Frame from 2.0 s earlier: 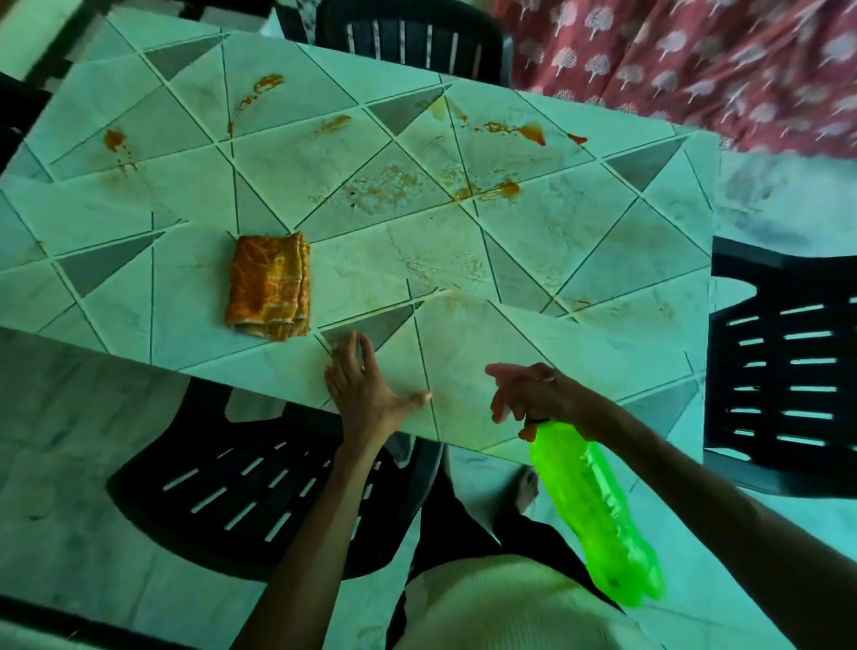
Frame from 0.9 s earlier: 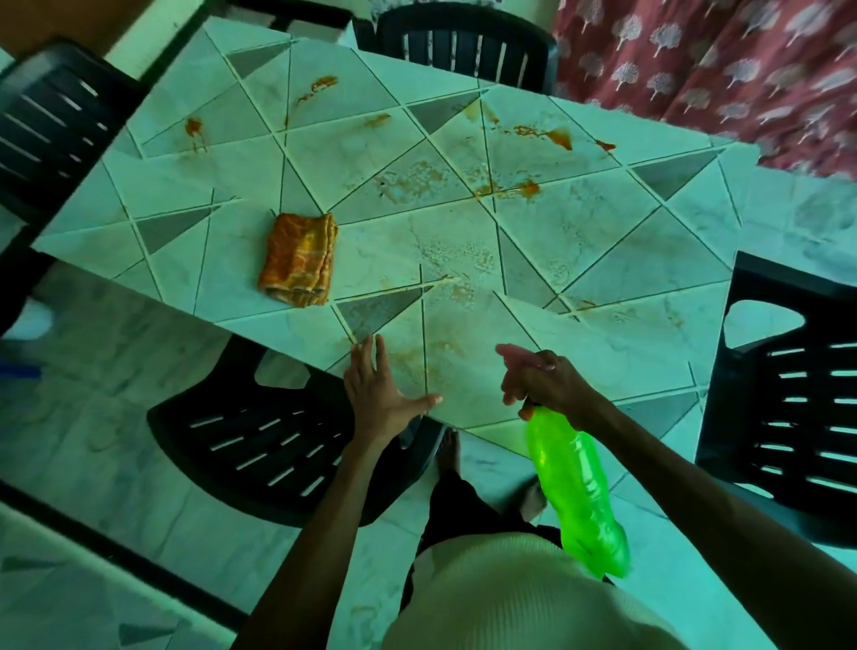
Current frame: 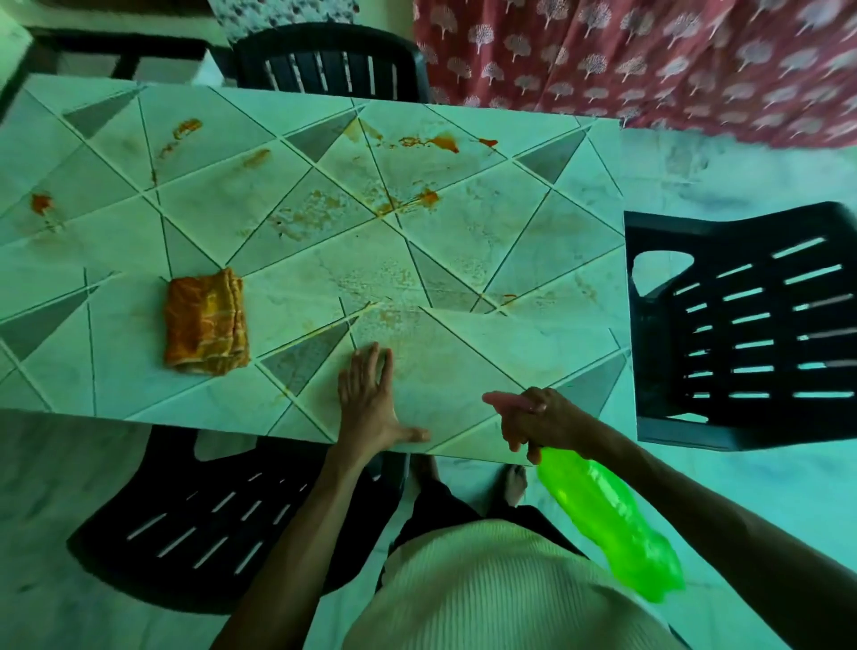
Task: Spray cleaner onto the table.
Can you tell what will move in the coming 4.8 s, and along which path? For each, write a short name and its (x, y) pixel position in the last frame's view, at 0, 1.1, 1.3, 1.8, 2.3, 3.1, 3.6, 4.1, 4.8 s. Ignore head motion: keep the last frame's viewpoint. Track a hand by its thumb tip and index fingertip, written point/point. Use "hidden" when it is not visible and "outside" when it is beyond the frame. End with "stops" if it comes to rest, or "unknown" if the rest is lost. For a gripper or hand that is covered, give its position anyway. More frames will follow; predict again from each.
green spray bottle with pink nozzle: (592, 503) (643, 497) (664, 502) (667, 471) (678, 473) (725, 507) (694, 507) (745, 554) (696, 586)
left hand: (434, 436)/(383, 349) (454, 465)/(413, 380) (465, 464)/(429, 377) (468, 463)/(431, 373) (499, 456)/(471, 361) (509, 458)/(488, 369) (509, 458)/(487, 370) (504, 459)/(484, 370) (505, 460)/(478, 380)
right hand: (510, 418)/(486, 409) (562, 421)/(540, 425) (573, 431)/(543, 424) (591, 384)/(564, 375) (627, 377)/(606, 361) (698, 420)/(675, 417) (650, 429)/(615, 410) (697, 468)/(683, 471) (630, 512)/(610, 512)

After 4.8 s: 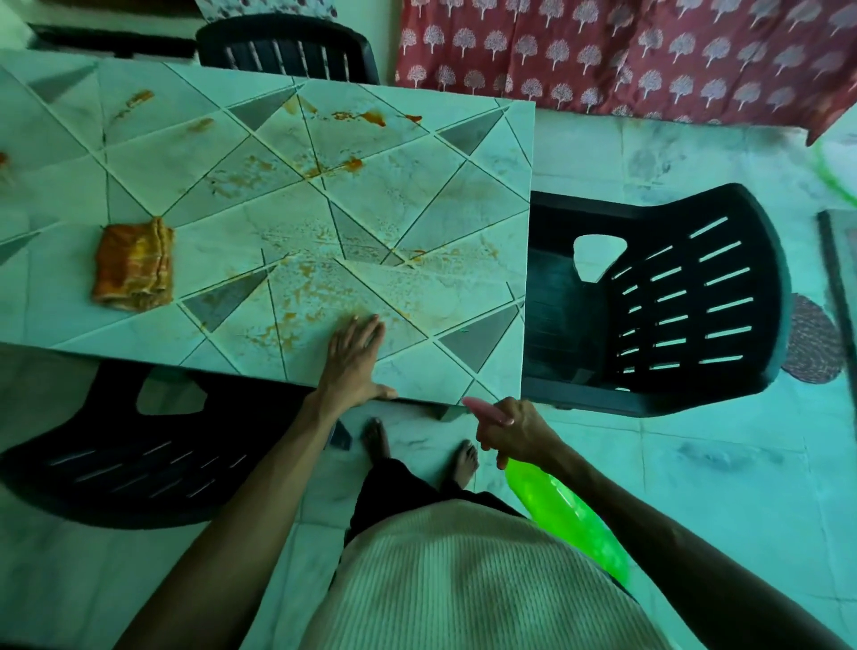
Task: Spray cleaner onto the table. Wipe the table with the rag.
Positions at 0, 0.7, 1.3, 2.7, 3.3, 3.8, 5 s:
green spray bottle with pink nozzle: (550, 503) (524, 506) (459, 497) (53, 124) (38, 129) (48, 133) (48, 133)
orange patterned rag: (134, 265) (134, 265) (134, 265) (134, 265) (134, 265) (138, 263) (446, 215)
left hand: (397, 395)/(378, 321) (366, 407)/(353, 338) (344, 383)/(337, 331) (96, 288)/(54, 268) (112, 301)/(70, 280) (106, 261)/(94, 276) (423, 184)/(419, 195)
right hand: (488, 429)/(480, 437) (494, 411)/(489, 407) (439, 397)/(441, 415) outside outside (147, 219)/(154, 212) (466, 196)/(457, 199)

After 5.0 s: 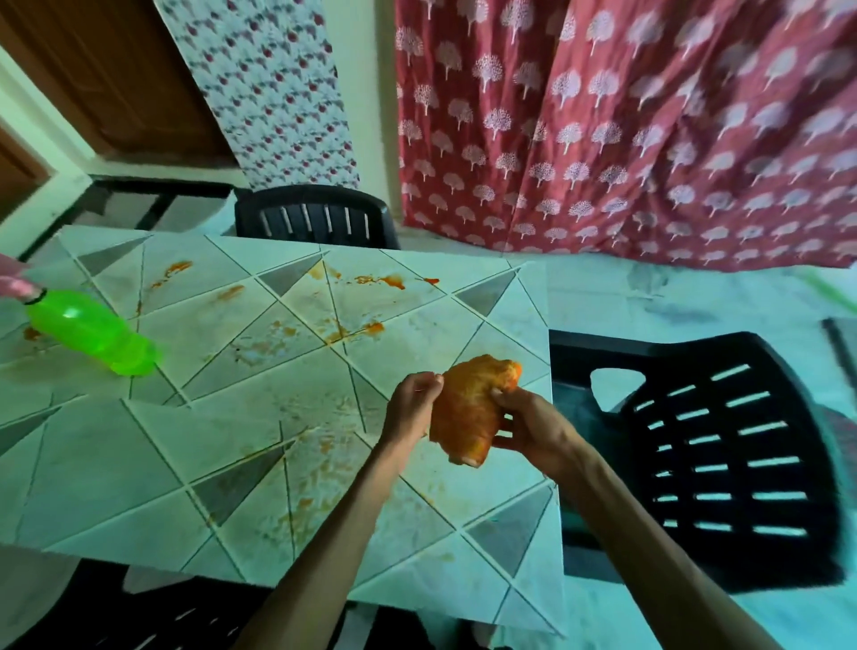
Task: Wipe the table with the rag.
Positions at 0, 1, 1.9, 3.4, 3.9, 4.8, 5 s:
orange patterned rag: (471, 407) (450, 354) (458, 371) (463, 315) (453, 362) stops
left hand: (447, 378)/(442, 382) (419, 325)/(415, 321) (440, 334)/(437, 335) (398, 258)/(403, 253) (370, 359)/(367, 366) (402, 359)/(393, 335) (386, 373)/(388, 345)
right hand: (492, 394)/(482, 392) (480, 333)/(451, 334) (483, 354)/(473, 344) (538, 297)/(524, 294) (533, 388)/(532, 390) (493, 384)/(496, 370) (495, 382)/(494, 376)

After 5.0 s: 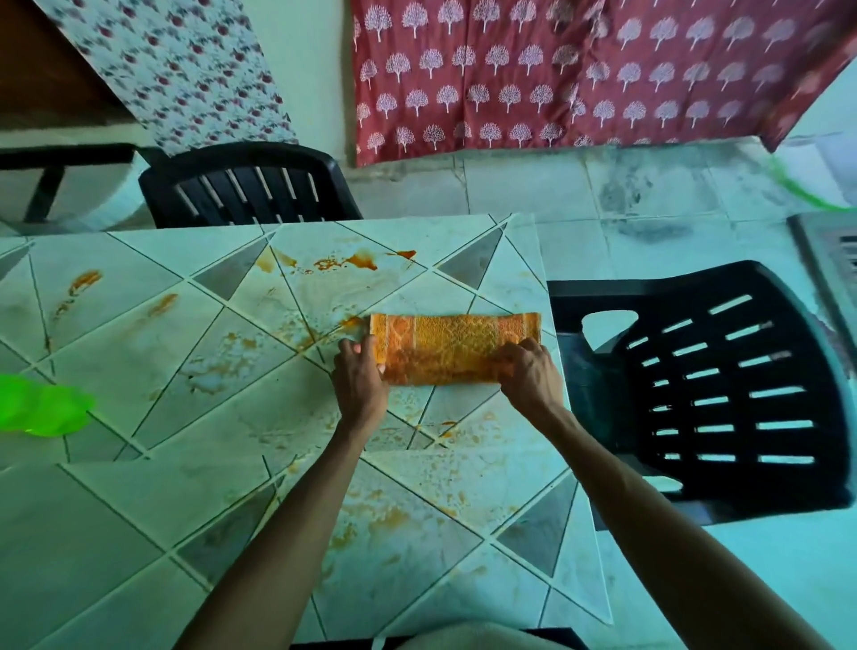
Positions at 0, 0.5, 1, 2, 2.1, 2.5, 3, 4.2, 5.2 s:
orange patterned rag: (453, 347) (458, 347) (451, 331) (473, 317) (468, 323) (475, 350) (480, 343) (532, 323) (522, 235)
left hand: (376, 376)/(372, 344) (449, 326)/(448, 306) (454, 299)/(445, 281) (461, 261)/(450, 281) (456, 260)/(447, 284) (436, 309)/(419, 312) (408, 342)/(417, 310) (429, 306)/(413, 294) (427, 306)/(413, 295)
right hand: (502, 369)/(499, 362) (442, 379)/(443, 380) (488, 338)/(494, 337) (503, 325)/(504, 302) (491, 349)/(494, 323) (505, 347)/(517, 328) (447, 360)/(457, 320) (504, 333)/(513, 301) (505, 235)/(510, 218)

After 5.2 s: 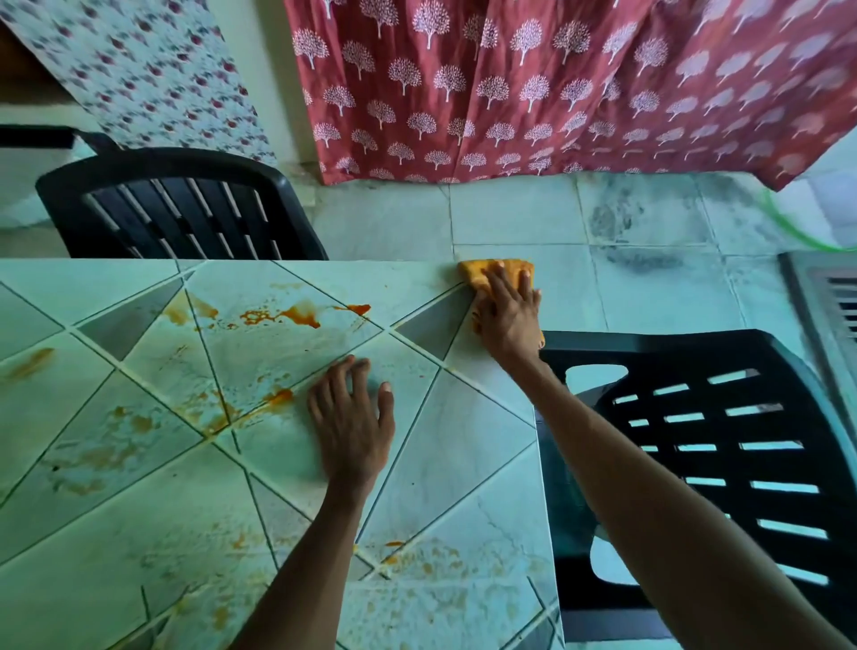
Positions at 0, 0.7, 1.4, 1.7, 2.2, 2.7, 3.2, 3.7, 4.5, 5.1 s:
orange patterned rag: (502, 298) (477, 297) (436, 339) (491, 314) (493, 324) (474, 342) (380, 393) (352, 416) (390, 326) (356, 332)
left hand: (378, 385)/(361, 367) (371, 386)/(360, 367) (367, 388)/(362, 368) (368, 387)/(362, 367) (368, 388)/(363, 365) (316, 391)/(306, 362) (244, 401)/(234, 375) (238, 403)/(237, 375) (237, 403)/(234, 374) (212, 411)/(195, 381)
right hand: (480, 299)/(489, 273) (443, 302)/(453, 268) (408, 360)/(408, 318) (459, 325)/(466, 284) (466, 330)/(471, 292) (444, 349)/(456, 312) (362, 420)/(351, 376) (325, 447)/(321, 395) (354, 334)/(376, 298) (325, 350)/(334, 308)

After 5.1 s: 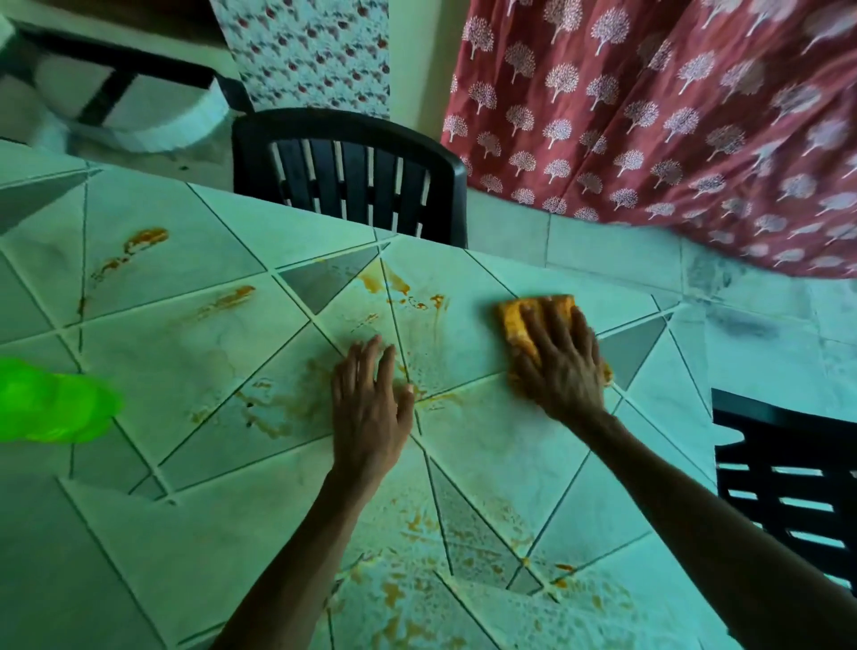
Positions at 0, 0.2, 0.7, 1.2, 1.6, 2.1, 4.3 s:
orange patterned rag: (552, 342) (491, 292) (502, 297) (453, 346) (351, 326) (385, 366) (686, 434)
left hand: (406, 386)/(390, 352) (375, 390)/(352, 348) (356, 388)/(334, 354) (317, 372)/(294, 346) (276, 381)/(264, 358) (282, 383)/(272, 365) (553, 461)/(555, 404)
right hand: (518, 353)/(528, 312) (452, 296)/(471, 259) (463, 311)/(477, 270) (436, 368)/(427, 320) (325, 356)/(317, 306) (358, 392)/(354, 340) (643, 430)/(668, 393)

